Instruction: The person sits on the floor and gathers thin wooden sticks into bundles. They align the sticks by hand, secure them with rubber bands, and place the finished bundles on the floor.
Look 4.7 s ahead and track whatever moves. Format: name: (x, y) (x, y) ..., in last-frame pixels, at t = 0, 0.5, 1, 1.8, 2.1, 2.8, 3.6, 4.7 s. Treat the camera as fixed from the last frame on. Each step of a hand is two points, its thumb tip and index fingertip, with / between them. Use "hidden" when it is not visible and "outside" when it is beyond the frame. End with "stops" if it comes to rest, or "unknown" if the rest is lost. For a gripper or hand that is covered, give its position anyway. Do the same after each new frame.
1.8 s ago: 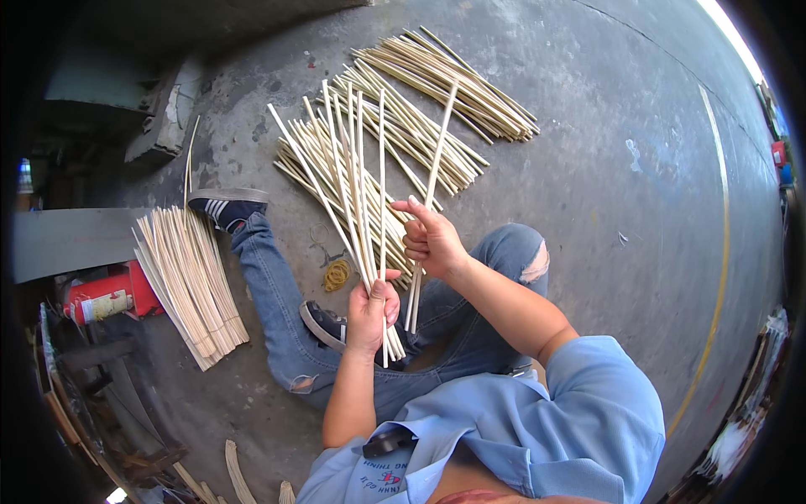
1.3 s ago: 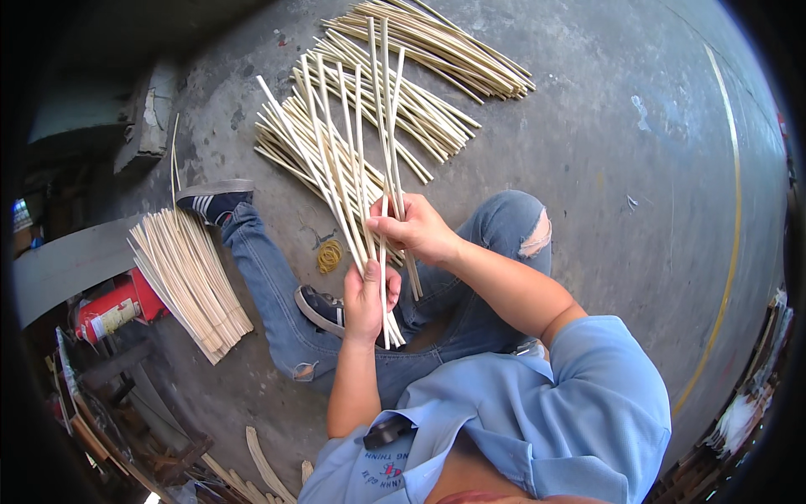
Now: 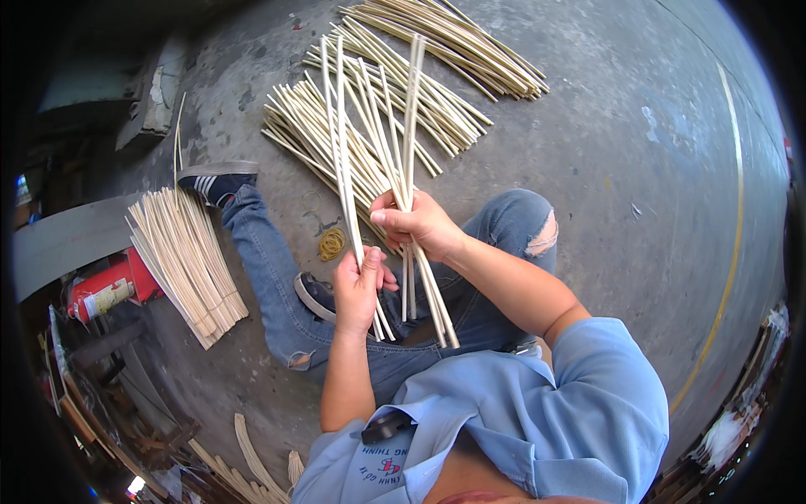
thick bundle of wooden sticks: (322, 151) (322, 151) (322, 151) (322, 151) (329, 172) (246, 169) (347, 202) (416, 267)
handful of thin wooden sticks: (393, 195) (443, 178) (499, 142) (404, 131) hidden hidden hidden hidden
single thin wooden stick: hidden (330, 174) (375, 105) hidden hidden hidden hidden hidden
left hand: (373, 247)/(382, 259) (345, 202)/(369, 212) (401, 112)/(393, 123) (365, 171)/(366, 176) (364, 179)/(351, 188) (378, 169)/(330, 159) (407, 198)/(378, 165) (430, 262)/(431, 198)
right hand: (373, 216)/(375, 214) (425, 159)/(420, 163) (483, 126)/(473, 131) (384, 132)/(389, 135) (368, 145)/(378, 142) (323, 186)/(325, 144) (368, 230)/(367, 176) (435, 196)/(418, 197)

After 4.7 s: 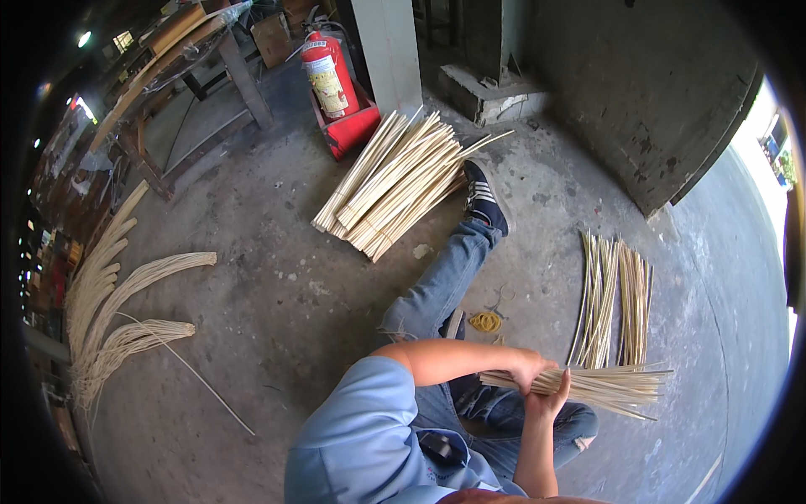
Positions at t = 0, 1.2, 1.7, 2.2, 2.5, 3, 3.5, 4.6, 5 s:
thick bundle of wooden sticks: (577, 386) (569, 420) (560, 414) (582, 399) (631, 350) (625, 362) (622, 368) (574, 385) (568, 385)
left hand: (521, 396)/(557, 370) (504, 421)/(522, 405) (511, 413)/(508, 420) (552, 354)/(557, 363) (559, 342)/(574, 343) (545, 354)/(570, 348) (545, 352)/(570, 344) (545, 338)/(556, 342) (544, 317)/(557, 320)
right hand: (569, 372)/(553, 362) (516, 427)/(539, 379) (525, 417)/(535, 397) (551, 400)/(564, 385) (582, 378)/(585, 365) (573, 385)/(575, 364) (573, 389)/(573, 351) (550, 385)/(560, 368) (547, 378)/(553, 374)

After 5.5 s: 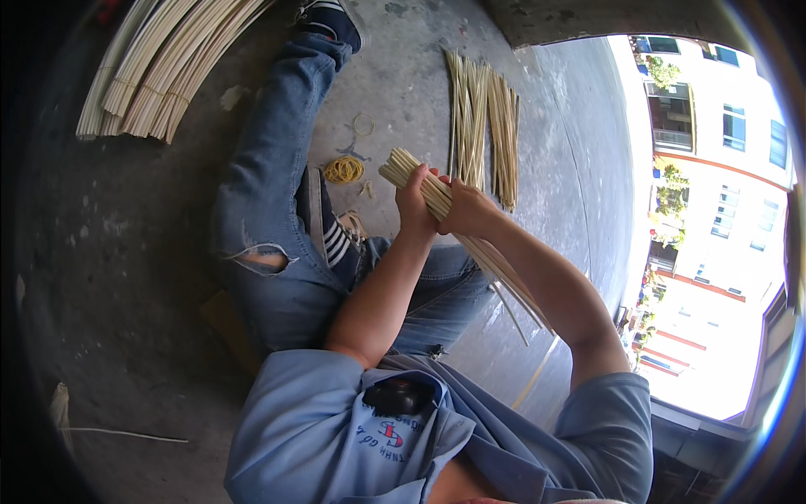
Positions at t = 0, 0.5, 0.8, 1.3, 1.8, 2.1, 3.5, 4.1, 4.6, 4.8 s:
thick bundle of wooden sticks: (476, 242) (521, 184) (524, 174) (532, 161) (526, 163) (519, 206) (505, 273) (519, 309) (497, 325) (498, 321)
left hand: (423, 166)/(428, 169) (408, 173)/(433, 172) (414, 173)/(438, 168) (430, 155)/(456, 150) (412, 163)/(438, 159) (391, 175)/(423, 166) (514, 229)/(514, 210) (525, 268)/(516, 242) (507, 270)/(496, 245) (511, 273)/(496, 238)
right hand: (444, 231)/(454, 200) (456, 210)/(455, 204) (452, 198)/(452, 182) (446, 199)/(446, 186) (429, 195)/(429, 183) (426, 203)/(428, 190) (484, 258)/(482, 217) (493, 289)/(483, 264) (474, 294)/(467, 266) (476, 288)/(473, 266)

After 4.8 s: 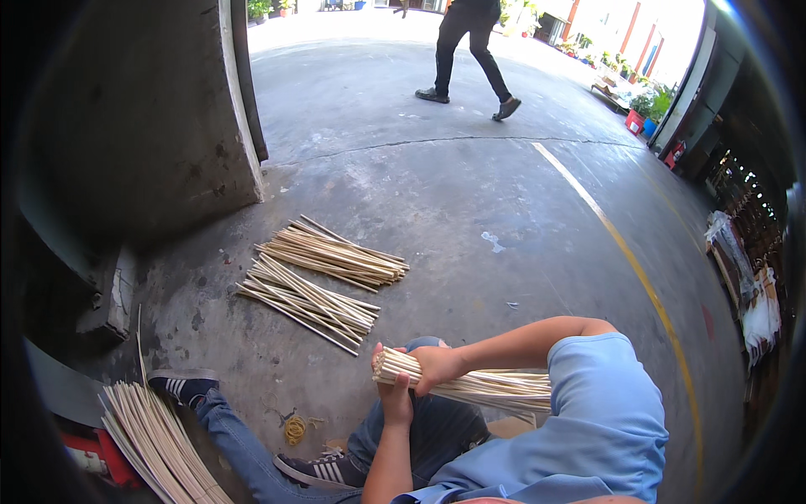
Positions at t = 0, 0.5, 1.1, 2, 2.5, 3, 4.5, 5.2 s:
thick bundle of wooden sticks: (469, 382) (463, 376) (462, 375) (461, 375) (459, 376) (460, 376) (455, 376) (451, 388)
yellow rubber band: hidden hidden hidden (262, 402) (273, 398) hidden (392, 393) (385, 397)
left hand: (402, 375)/(386, 348) (404, 376)/(395, 368) (404, 377)/(391, 366) (265, 401)/(262, 405) (271, 392)/(267, 387) (308, 419)/(301, 414) (395, 397)/(386, 385) (370, 402)/(385, 369)
right hand: (417, 394)/(403, 381) (422, 388)/(407, 374) (420, 384)/(403, 372) (433, 385)/(423, 371) (431, 385)/(423, 372) (429, 387)/(420, 374) (425, 384)/(411, 369) (435, 384)/(400, 382)

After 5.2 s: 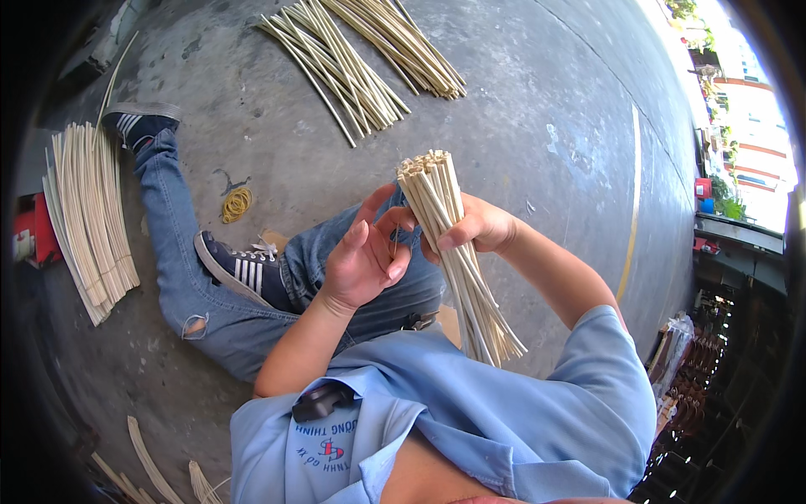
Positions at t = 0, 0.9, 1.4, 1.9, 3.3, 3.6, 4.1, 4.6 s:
thick bundle of wooden sticks: (458, 258) (475, 272) (486, 219) (487, 221) (509, 183) (493, 193) (494, 207) (484, 213)
yellow rubber band: (405, 234) (397, 251) (390, 210) (404, 223) (355, 155) (363, 182) (379, 198) (386, 208)
left hand: (351, 216)/(392, 183) (347, 224)/(374, 201) (320, 214)/(335, 231) (393, 290)/(420, 204) (286, 188)/(295, 122) (364, 190)/(370, 119) (386, 175)/(397, 154) (329, 189)/(375, 212)
right hand: (448, 242)/(400, 209) (458, 263)/(410, 249) (443, 223)/(430, 191) (427, 238)/(420, 203) (468, 179)/(472, 116) (433, 207)/(421, 154) (420, 232)/(401, 207) (421, 242)/(407, 200)

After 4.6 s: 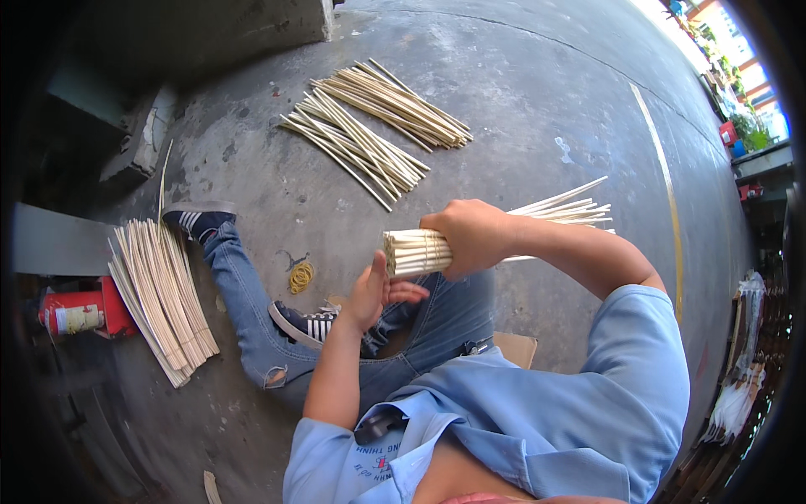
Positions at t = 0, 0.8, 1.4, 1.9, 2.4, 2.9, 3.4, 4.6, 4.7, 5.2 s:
thick bundle of wooden sticks: (497, 237) (504, 211) (505, 206) (499, 207) (522, 216) (489, 228) (482, 225) (380, 259) (374, 257) (350, 292)
yellow rubber band: (422, 255) (422, 248) (416, 217) (405, 222) (420, 232) (424, 209) (414, 199) (289, 229) (274, 222) (262, 272)
left hand: (372, 248)/(416, 260) (423, 314)/(425, 319) (332, 297)/(319, 240) (257, 261)/(323, 173) (431, 277)/(416, 199) (421, 257)/(420, 254) (409, 248)/(393, 229) (291, 234)/(314, 209) (288, 240)/(315, 207) (218, 284)/(231, 250)
right hand: (451, 273)/(434, 243) (452, 230)/(445, 203) (464, 199)/(461, 172) (454, 239)/(443, 207) (450, 241)/(447, 215) (441, 233)/(437, 204) (429, 234)/(431, 206) (435, 295)/(422, 254) (429, 299)/(415, 257) (411, 314)/(389, 274)

